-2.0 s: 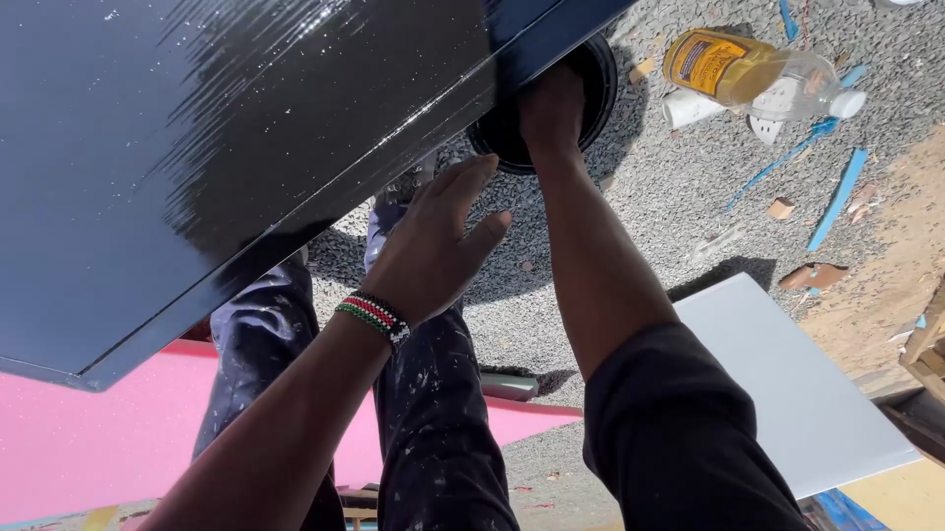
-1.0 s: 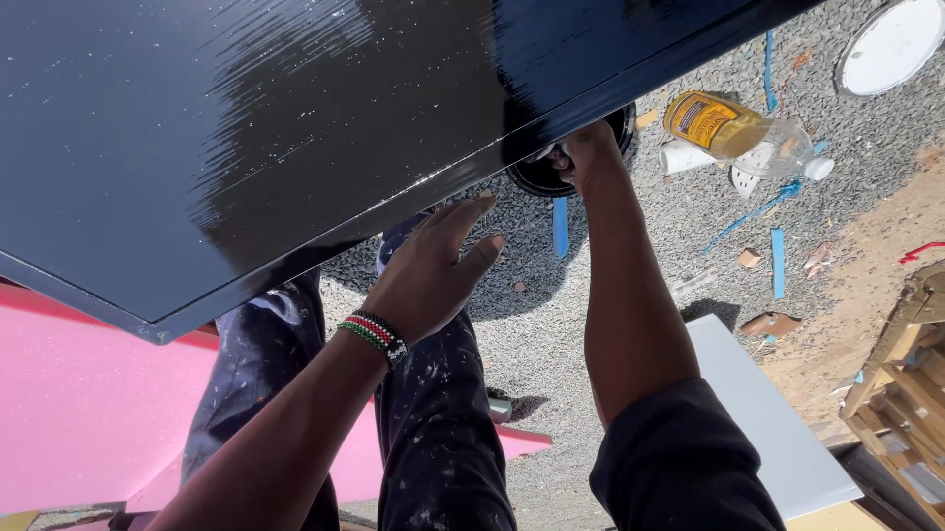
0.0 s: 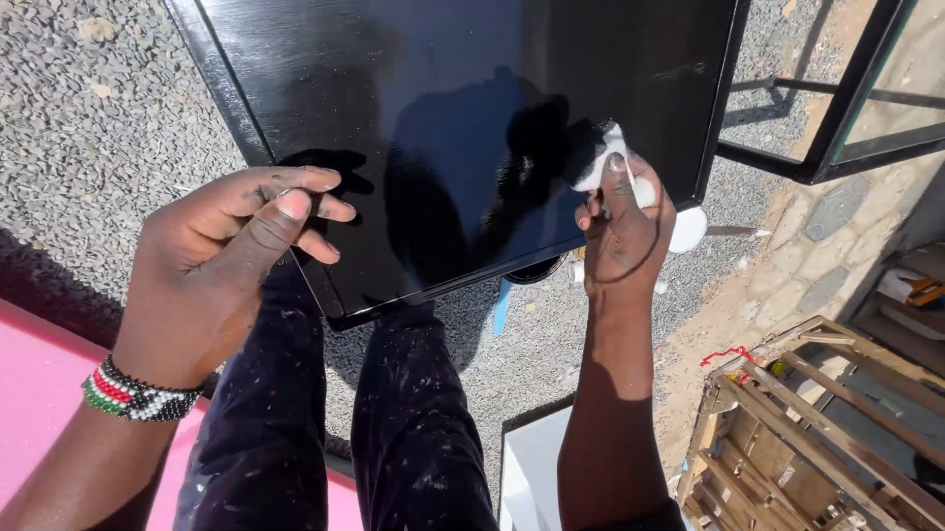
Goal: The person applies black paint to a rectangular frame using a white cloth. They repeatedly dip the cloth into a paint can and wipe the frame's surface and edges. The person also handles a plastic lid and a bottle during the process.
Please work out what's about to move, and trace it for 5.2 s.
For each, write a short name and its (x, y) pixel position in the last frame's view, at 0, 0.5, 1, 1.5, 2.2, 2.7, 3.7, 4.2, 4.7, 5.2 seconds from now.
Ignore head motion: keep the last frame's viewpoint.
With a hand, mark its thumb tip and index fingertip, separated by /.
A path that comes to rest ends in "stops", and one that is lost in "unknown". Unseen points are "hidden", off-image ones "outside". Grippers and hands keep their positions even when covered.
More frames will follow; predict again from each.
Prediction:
paint-stained white cloth: (602, 159) (447, 169) (656, 126) (398, 166) (287, 196) (734, 63) (524, 298) (506, 242) (487, 225) (464, 225)
left hand: (302, 202)/(332, 179) (305, 176)/(327, 153) (230, 96)/(275, 78) (114, 56)/(183, 45) outside (240, 23)/(285, 28) (480, 270)/(495, 263) (559, 315)/(539, 293) (532, 302)/(513, 267) (516, 302)/(497, 270)
right hand: (615, 159)/(610, 155) (444, 172)/(451, 156) (659, 117)/(674, 122) (396, 169)/(398, 151) (267, 192)/(282, 164) (734, 58)/(744, 55) (539, 299)/(539, 291) (505, 245)/(510, 237) (491, 221)/(488, 225) (466, 237)/(474, 238)

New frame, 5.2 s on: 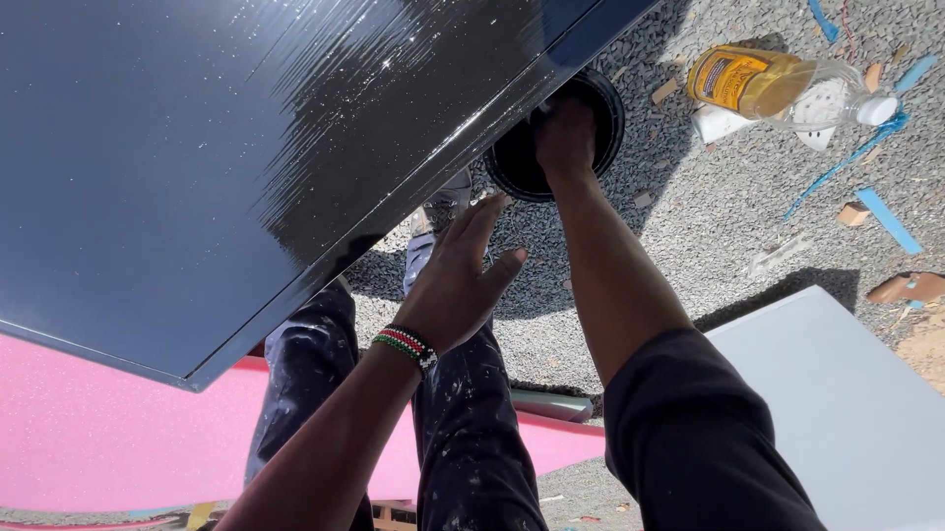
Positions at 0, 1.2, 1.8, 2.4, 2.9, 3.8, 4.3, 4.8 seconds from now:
paint-stained white cloth: (540, 109) (574, 175) outside (146, 114) outside outside outside outside
left hand: (525, 250)/(507, 198) (497, 330)/(506, 279) outside outside outside unknown
right hand: (547, 125)/(561, 121) (595, 145)/(575, 177) outside (155, 129)/(157, 102) outside outside outside outside

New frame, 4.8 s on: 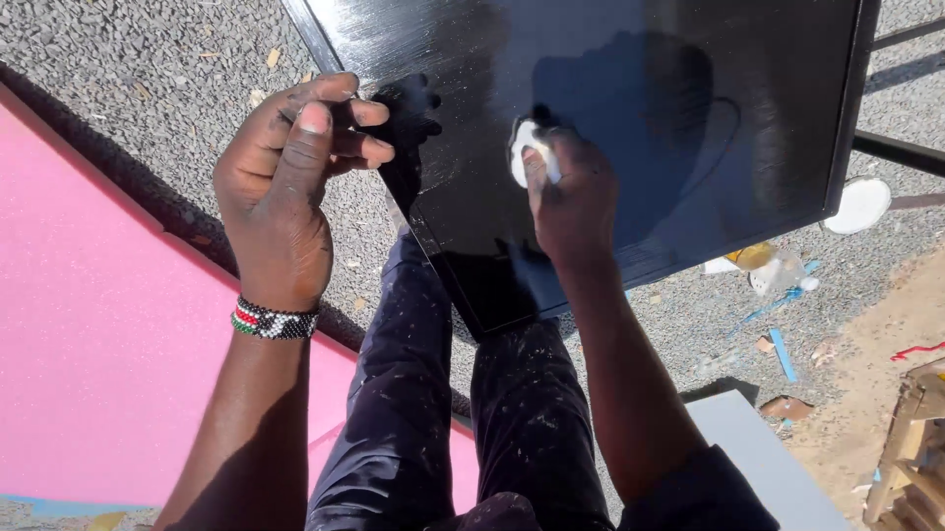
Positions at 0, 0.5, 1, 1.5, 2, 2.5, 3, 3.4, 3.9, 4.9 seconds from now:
paint-stained white cloth: (530, 150) (559, 303) (620, 227) (614, 245) (607, 261) (607, 259) (749, 317) (688, 104) (545, 130) (555, 118)
left hand: (316, 109)/(350, 86) (574, 343)/(590, 350) (628, 315)/(610, 281) (637, 292)/(616, 262) (612, 289)/(582, 271) (623, 288)/(587, 276) (649, 359)/(660, 355) (449, 148)/(475, 139) (418, 38)/(447, 41) outside
right hand: (530, 148)/(535, 135) (574, 306)/(574, 294) (621, 226)/(626, 220) (618, 214)/(614, 236) (618, 250)/(610, 239) (624, 237)/(618, 245) (754, 299)/(736, 309) (698, 101)/(709, 95) (539, 138)/(548, 119) (550, 127)/(553, 105)

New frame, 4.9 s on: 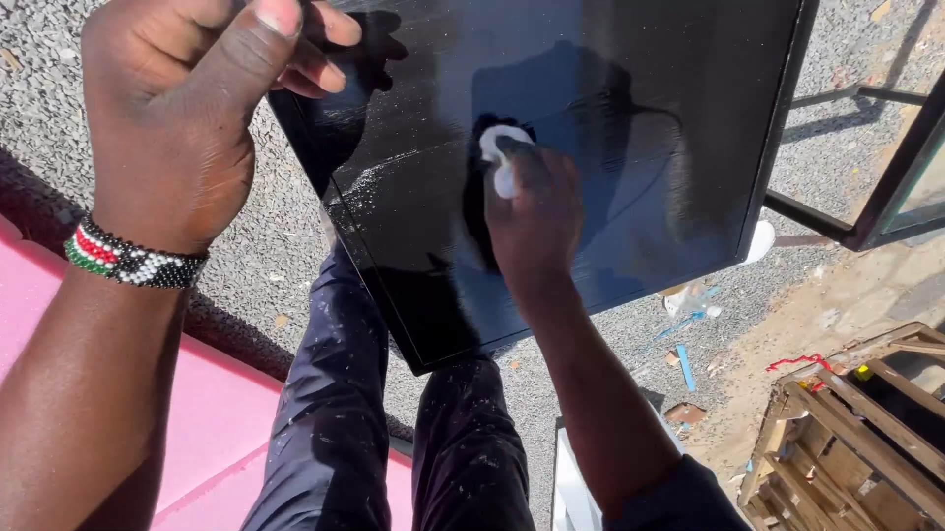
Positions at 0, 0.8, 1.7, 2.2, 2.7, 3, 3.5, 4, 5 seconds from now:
paint-stained white cloth: (503, 155) (481, 137) (292, 253) (581, 301) (535, 241) (542, 254) (544, 274) (571, 285) (606, 38)
left hand: outside/(335, 29) outside outside (591, 388)/(589, 363) (556, 327)/(545, 288) (558, 320)/(535, 281) (554, 315)/(526, 290) (557, 332)/(552, 309) outside
right hand: (497, 164)/(502, 142) (482, 151)/(498, 141) (292, 265)/(301, 236) (584, 299)/(587, 293) (542, 252)/(549, 249) (556, 254)/(553, 253) (558, 266)/(557, 270) (581, 276)/(585, 286) (613, 35)/(621, 30)

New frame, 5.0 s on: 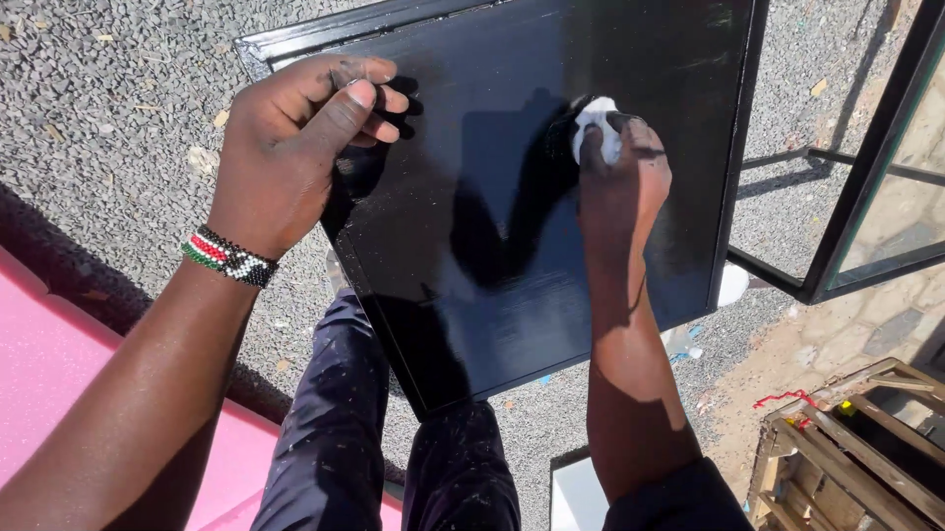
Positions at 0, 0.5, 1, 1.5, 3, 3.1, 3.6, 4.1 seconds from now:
paint-stained white cloth: (594, 130) (725, 124) (309, 246) (714, 116) (495, 357) (554, 374) (549, 304) (529, 283)
left hand: (371, 88)/(391, 77) (389, 29)/(407, 19) outside/(332, 33) outside/(354, 19) (421, 303)/(440, 258) (527, 406)/(545, 385) (571, 388)/(553, 351) (562, 382)/(548, 346)
right hand: (599, 128)/(605, 123) (723, 123)/(729, 123) (304, 249)/(310, 236) (719, 111)/(727, 114) (516, 343)/(501, 345) (574, 363)/(565, 372) (549, 311)/(555, 302) (539, 291)/(545, 291)

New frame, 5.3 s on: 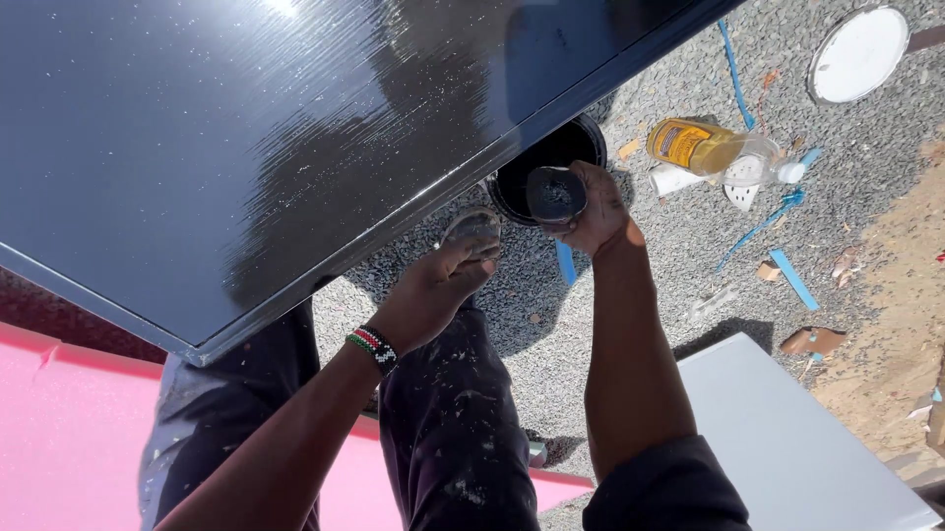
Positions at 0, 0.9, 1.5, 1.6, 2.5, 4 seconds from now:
paint-stained white cloth: (555, 195) outside outside outside outside outside
right hand: (573, 160)/(571, 182) outside outside unknown

